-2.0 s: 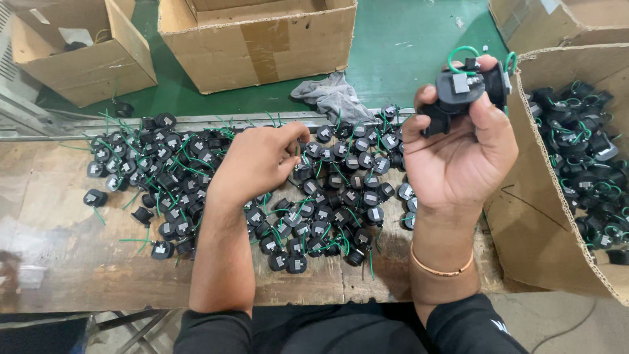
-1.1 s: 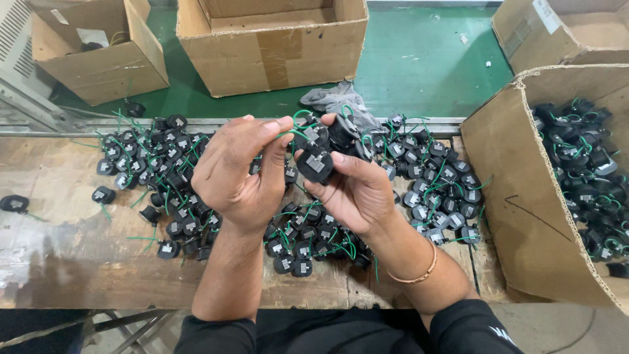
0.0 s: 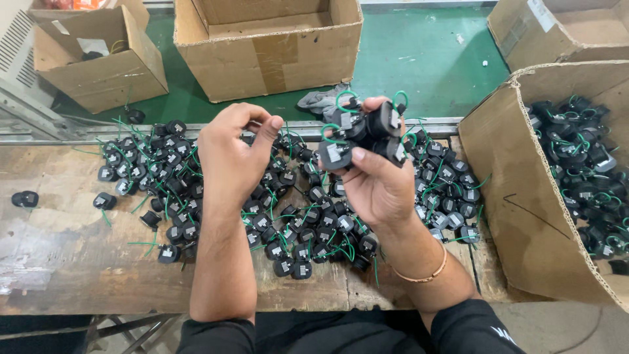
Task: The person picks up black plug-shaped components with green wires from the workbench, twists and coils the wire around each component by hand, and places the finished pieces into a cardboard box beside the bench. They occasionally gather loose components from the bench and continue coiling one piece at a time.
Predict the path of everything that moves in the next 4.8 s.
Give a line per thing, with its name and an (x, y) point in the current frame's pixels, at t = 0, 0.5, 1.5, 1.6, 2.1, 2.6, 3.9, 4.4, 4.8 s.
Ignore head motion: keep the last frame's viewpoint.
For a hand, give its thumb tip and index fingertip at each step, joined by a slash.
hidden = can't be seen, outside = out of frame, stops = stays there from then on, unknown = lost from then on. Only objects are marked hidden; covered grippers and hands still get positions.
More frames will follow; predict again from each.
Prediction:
bunch of black components with looped green wires: (374, 128) (462, 94) (306, 152) (307, 153) (327, 140) (324, 145) (621, 126) (625, 142) hidden
black plug component with green wire: (335, 153) (427, 106) (325, 167) (325, 165) (350, 148) (346, 158) hidden hidden hidden
black plug component with green wire: hidden hidden (284, 167) (286, 168) (308, 154) (305, 169) hidden hidden hidden
left hand: (283, 120)/(268, 119) (274, 166)/(279, 161) (277, 135)/(262, 129) (275, 132)/(262, 126) (288, 146)/(283, 134) (304, 149)/(283, 144) (323, 136)/(304, 118) (316, 183)/(323, 161) (316, 176)/(320, 173)
right hand: (354, 155)/(372, 102) (450, 115)/(471, 72) (302, 179)/(285, 117) (303, 179)/(284, 118) (329, 157)/(310, 100) (316, 169)/(303, 107) outside outside unknown

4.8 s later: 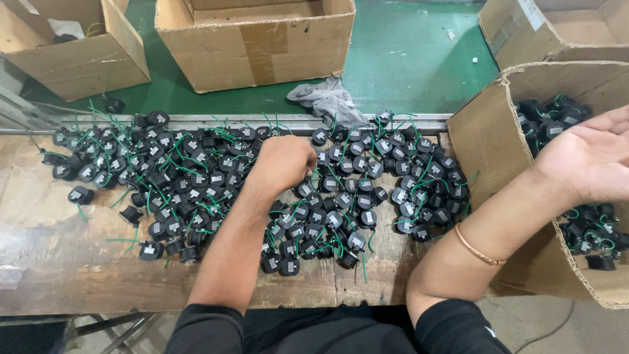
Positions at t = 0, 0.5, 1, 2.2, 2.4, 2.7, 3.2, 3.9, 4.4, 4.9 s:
black plug component with green wire: hidden (312, 150) (329, 148) (372, 125) (382, 119) (382, 120) (335, 160) (355, 145) (347, 155) hidden
black plug component with green wire: hidden hidden hidden hidden hidden (299, 160) (308, 164) (333, 144) (325, 165) (402, 115)
left hand: (306, 171)/(309, 169) (304, 139)/(311, 132) (308, 139)/(316, 127) (301, 159)/(309, 148) (302, 167)/(306, 167) (294, 147)/(303, 147) (299, 138)/(309, 130) (322, 147)/(316, 134) (329, 153)/(307, 145) (308, 188)/(301, 165)

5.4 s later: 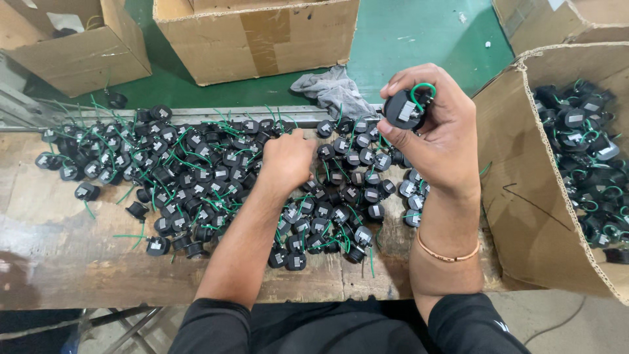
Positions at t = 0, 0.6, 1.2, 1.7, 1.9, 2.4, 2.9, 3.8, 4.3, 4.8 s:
black plug component with green wire: (404, 110) (399, 112) (400, 113) (354, 116) hidden hidden hidden hidden hidden hidden
black plug component with green wire: hidden hidden hidden (317, 118) (340, 131) (347, 150) (346, 142) (375, 124) hidden hidden
left hand: (308, 178)/(306, 157) (300, 168)/(305, 166) (293, 165)/(293, 160) (302, 126)/(310, 115) (323, 146)/(338, 133) (326, 151)/(326, 140) (328, 142)/(323, 124) (331, 136)/(314, 122) (356, 151)/(349, 137) (356, 157)/(357, 145)
right hand: (377, 124)/(396, 99) (373, 128)/(391, 102) (373, 129)/(391, 103) (341, 128)/(330, 100) (334, 164)/(315, 125) (337, 182)/(330, 148) (331, 169)/(334, 130) (351, 133)/(378, 103) unknown

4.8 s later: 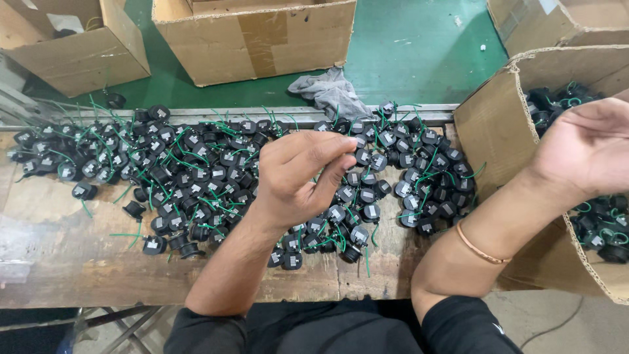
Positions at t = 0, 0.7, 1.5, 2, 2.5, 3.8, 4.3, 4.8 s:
black plug component with green wire: hidden hidden hidden (313, 150) (334, 144) (392, 117) (388, 107) hidden
black plug component with green wire: hidden hidden hidden hidden hidden hidden (307, 126) (350, 136)
left hand: (350, 155)/(350, 142) (314, 180)/(324, 170) (310, 162)/(315, 163) (296, 127)/(311, 120) (320, 142)/(324, 122) (300, 177)/(304, 175) (300, 141)/(308, 121) (338, 158)/(344, 152)
right hand: outside (540, 121)/(543, 101) (511, 123)/(514, 104) (335, 164)/(344, 78) (328, 169)/(320, 129) (365, 135)/(387, 105) (363, 121)/(377, 56) (340, 162)/(328, 121)

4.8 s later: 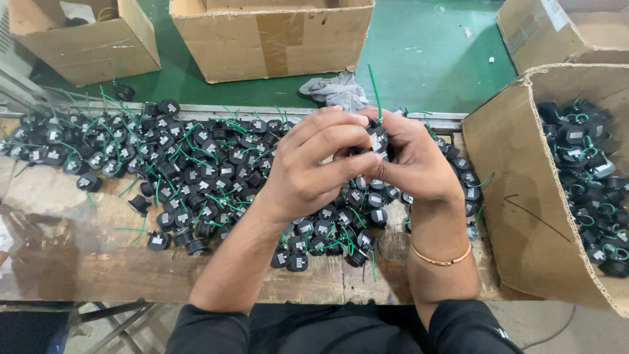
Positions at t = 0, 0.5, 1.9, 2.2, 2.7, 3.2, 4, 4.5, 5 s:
black plug component with green wire: (374, 141) (359, 168) (351, 164) (358, 162) (360, 160) (367, 157) (616, 143) hidden hidden
left hand: (361, 161)/(370, 155) (320, 127)/(331, 110) (359, 152)/(330, 144) (347, 150)/(329, 140) (358, 147)/(340, 141) (357, 145)/(344, 139) (319, 151)/(326, 161) (319, 171)/(316, 184) (336, 168)/(358, 170)
right hand: (362, 165)/(350, 124) (346, 196)/(340, 169) (336, 178)/(339, 149) (339, 184)/(345, 151) (341, 181)/(347, 147) (348, 172)/(354, 141) outside (625, 129)/(620, 140) (584, 165)/(572, 167)

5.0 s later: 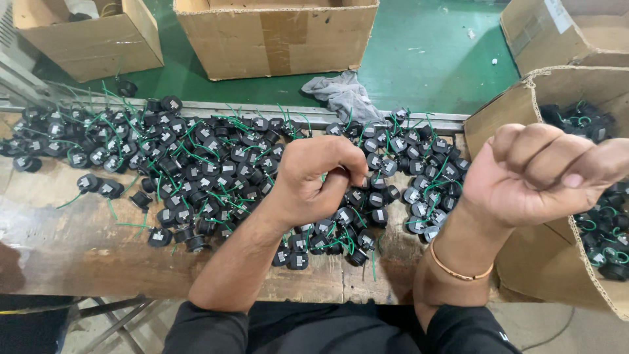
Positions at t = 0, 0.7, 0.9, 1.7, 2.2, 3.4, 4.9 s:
left hand: (339, 166)/(361, 168) (350, 183)/(362, 98) (353, 198)/(351, 134) (346, 216)/(334, 140) (394, 255)/(420, 176) (426, 279)/(457, 205) (389, 277)/(398, 218)
right hand: (587, 167)/(575, 168) (322, 239)/(291, 146) (336, 269)/(286, 176) (307, 259)/(290, 199) (354, 214)/(338, 151) (396, 236)/(451, 119) (394, 352)/(338, 310)

